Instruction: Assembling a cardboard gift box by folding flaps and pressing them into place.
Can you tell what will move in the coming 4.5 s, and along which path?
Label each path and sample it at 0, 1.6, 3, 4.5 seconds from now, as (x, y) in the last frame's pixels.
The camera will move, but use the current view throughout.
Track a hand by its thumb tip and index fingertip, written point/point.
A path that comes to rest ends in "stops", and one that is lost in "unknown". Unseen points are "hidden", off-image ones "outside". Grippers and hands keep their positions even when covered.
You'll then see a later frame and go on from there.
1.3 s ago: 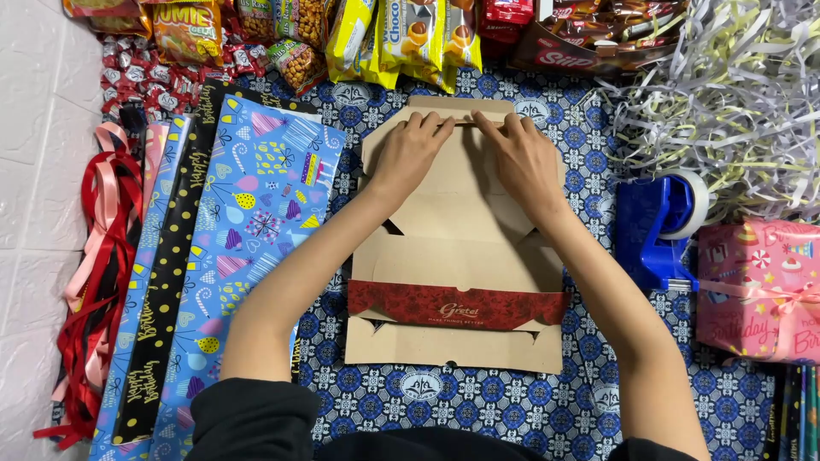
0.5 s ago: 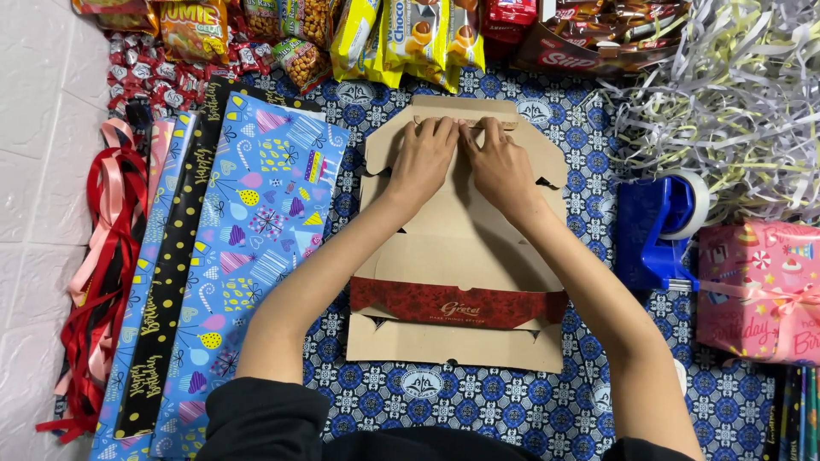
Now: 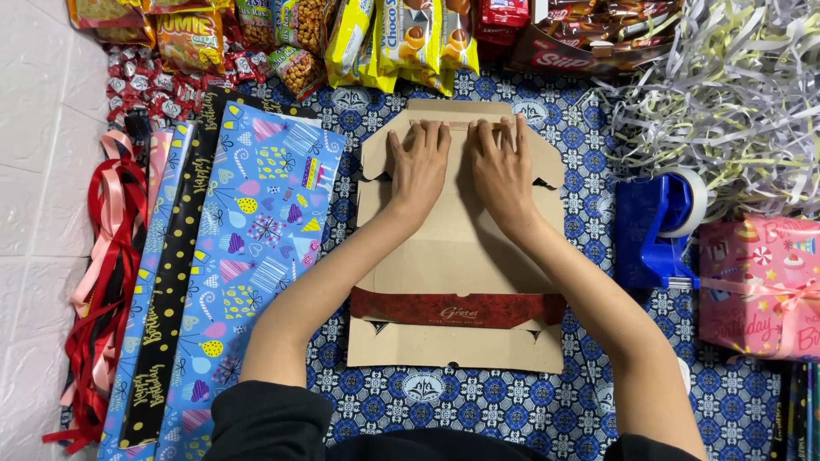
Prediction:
left hand: (435, 150)/(443, 127) (444, 149)/(424, 127) (442, 157)/(423, 125) (411, 336)/(446, 329)
right hand: (486, 151)/(473, 127) outside (497, 145)/(494, 124) (532, 350)/(520, 339)

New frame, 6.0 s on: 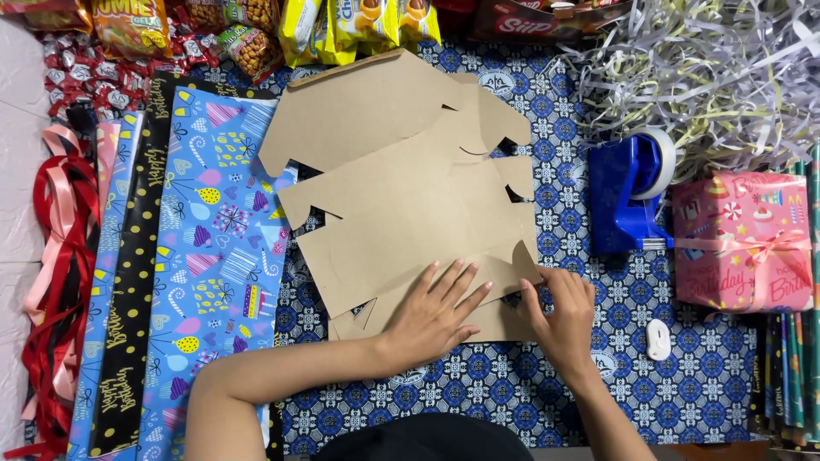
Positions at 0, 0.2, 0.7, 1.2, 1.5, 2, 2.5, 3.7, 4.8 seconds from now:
left hand: (480, 328)/(488, 285) (476, 315)/(485, 273) (454, 284)/(460, 279) (453, 271)/(481, 256) (453, 277)/(474, 268) (449, 279)/(469, 269) (449, 282)/(464, 274) (451, 278)/(468, 270) (458, 287)/(473, 266)
right hand: (525, 282)/(533, 272) (508, 281)/(516, 261) (488, 294)/(483, 272) (479, 298)/(470, 277) (462, 314)/(470, 275) (495, 282)/(494, 254) (487, 274)/(485, 253) (490, 278)/(487, 258) (503, 289)/(491, 267)

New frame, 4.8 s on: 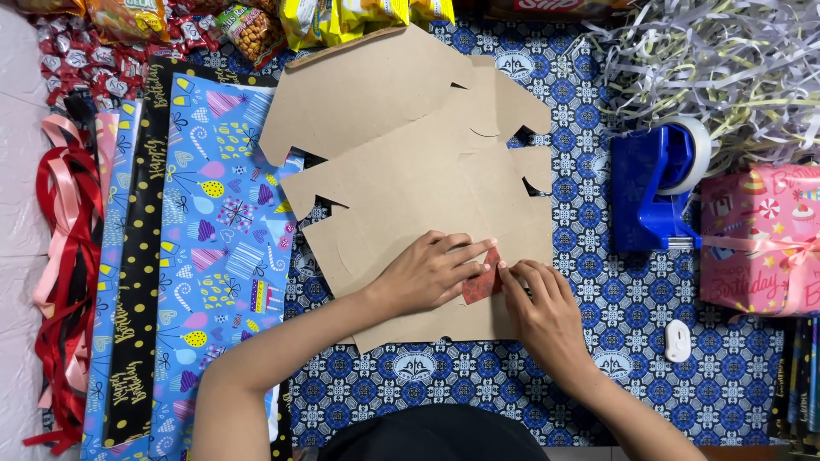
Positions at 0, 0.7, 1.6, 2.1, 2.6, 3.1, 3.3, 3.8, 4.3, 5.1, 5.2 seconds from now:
right hand: (515, 289)/(504, 265) (513, 301)/(508, 276) (526, 316)/(513, 291) (525, 315)/(513, 296) (520, 309)/(513, 290) (505, 271)/(501, 259) (509, 271)/(505, 256) (507, 277)/(502, 263) (511, 284)/(506, 272) (517, 292)/(508, 273) (518, 296)/(510, 278)

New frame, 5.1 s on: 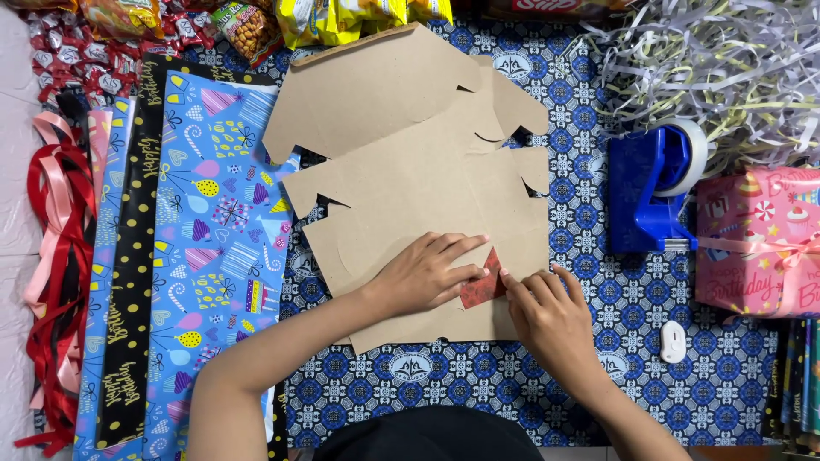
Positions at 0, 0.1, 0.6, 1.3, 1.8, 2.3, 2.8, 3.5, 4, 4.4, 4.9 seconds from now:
right hand: (514, 293)/(505, 275) (515, 298)/(508, 279) (517, 310)/(509, 287) (514, 316)/(509, 292) (508, 280)/(498, 256) (505, 280)/(498, 257) (505, 274)/(497, 250) (503, 272)/(495, 246) (505, 278)/(498, 253) (501, 281)/(498, 260) (502, 285)/(503, 270)

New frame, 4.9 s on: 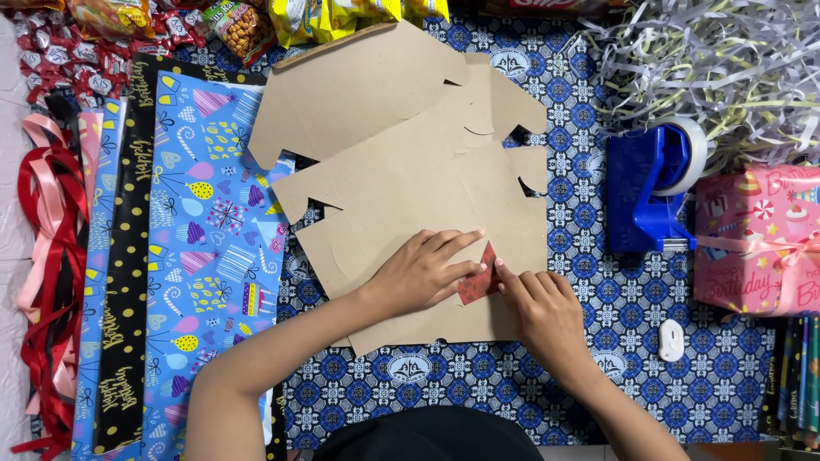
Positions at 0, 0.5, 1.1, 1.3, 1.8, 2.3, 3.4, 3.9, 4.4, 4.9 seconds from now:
right hand: (501, 286)/(501, 271) (507, 289)/(506, 282) (512, 217)/(500, 191) (489, 157)/(475, 129) (560, 127)/(561, 90) (505, 265)/(496, 251) (509, 285)/(496, 267) (512, 297)/(502, 272) (515, 307)/(507, 283) (520, 308)/(509, 287)

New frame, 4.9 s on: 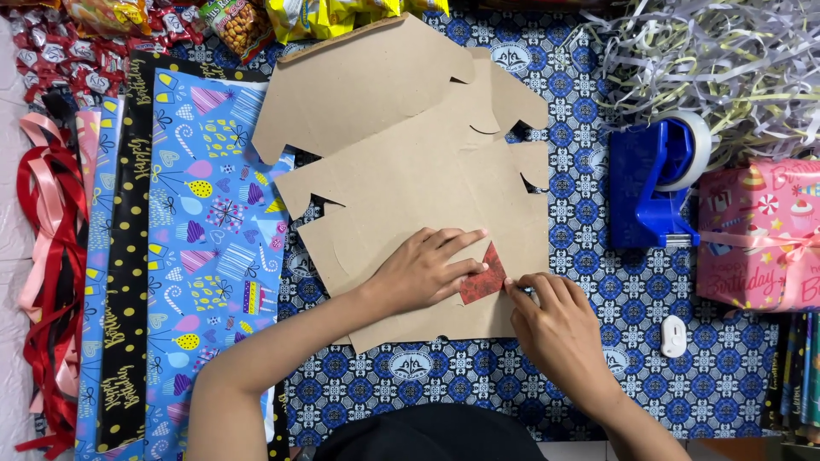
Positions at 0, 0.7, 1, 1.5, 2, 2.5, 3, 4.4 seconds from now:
left hand: (469, 279)/(481, 265) (463, 277)/(476, 267) (462, 278)/(476, 268) (464, 277)/(476, 268) (467, 279)/(481, 266) (467, 281)/(479, 266) (466, 278)/(480, 266) (463, 287)/(464, 250)
right hand: (521, 305)/(510, 284) (510, 276)/(497, 250) (506, 273)/(497, 254) (506, 278)/(497, 262) (518, 291)/(501, 263) (520, 303)/(503, 271) (524, 310)/(509, 284) (481, 251)/(486, 218)

